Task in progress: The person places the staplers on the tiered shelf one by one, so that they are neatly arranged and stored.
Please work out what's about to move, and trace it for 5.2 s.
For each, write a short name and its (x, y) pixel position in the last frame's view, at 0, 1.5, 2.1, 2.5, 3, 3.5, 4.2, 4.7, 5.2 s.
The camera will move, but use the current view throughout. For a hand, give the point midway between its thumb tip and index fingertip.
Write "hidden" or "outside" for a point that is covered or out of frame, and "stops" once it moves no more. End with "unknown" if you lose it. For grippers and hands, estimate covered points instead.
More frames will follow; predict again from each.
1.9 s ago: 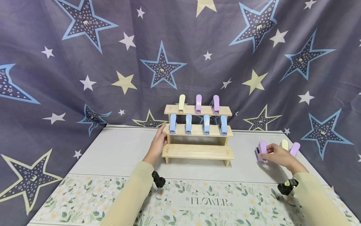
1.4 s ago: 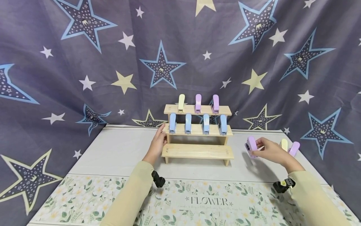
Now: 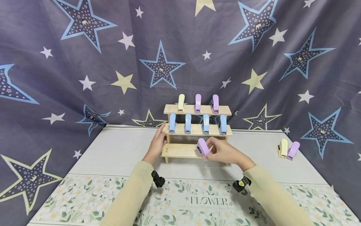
purple stapler: (203, 148) (179, 145) stops
right hand: (201, 152) (176, 148) (175, 146) (178, 147) (190, 150) (210, 150) (254, 146) (287, 150) (291, 151)

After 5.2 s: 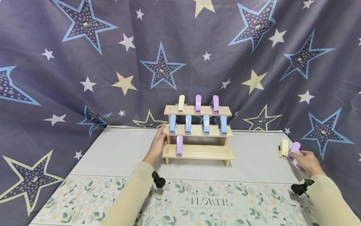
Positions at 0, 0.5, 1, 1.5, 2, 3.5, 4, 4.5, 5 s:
purple stapler: (294, 149) (294, 149) (294, 149) (295, 150) (296, 148) (240, 145) (217, 148) (202, 147) (198, 146)
right hand: (291, 151) (291, 150) (290, 151) (291, 152) (292, 150) (236, 145) (214, 150) (199, 149) (195, 148)

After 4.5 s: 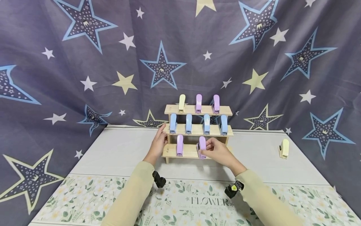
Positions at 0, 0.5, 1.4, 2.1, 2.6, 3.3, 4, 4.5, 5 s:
right hand: (199, 148) (195, 147) (194, 146) (199, 145) (218, 146) (264, 142) (284, 146) (281, 147) (281, 148)

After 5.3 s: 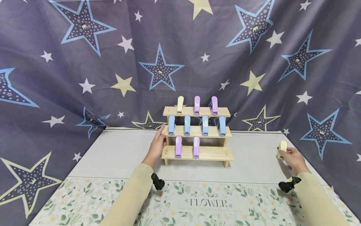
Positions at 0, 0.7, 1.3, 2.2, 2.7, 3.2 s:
yellow stapler: (282, 149) (271, 147) (253, 146) (225, 149) (217, 147) (215, 147)
right hand: (279, 150) (267, 147) (248, 146) (221, 149) (213, 148) (211, 147)

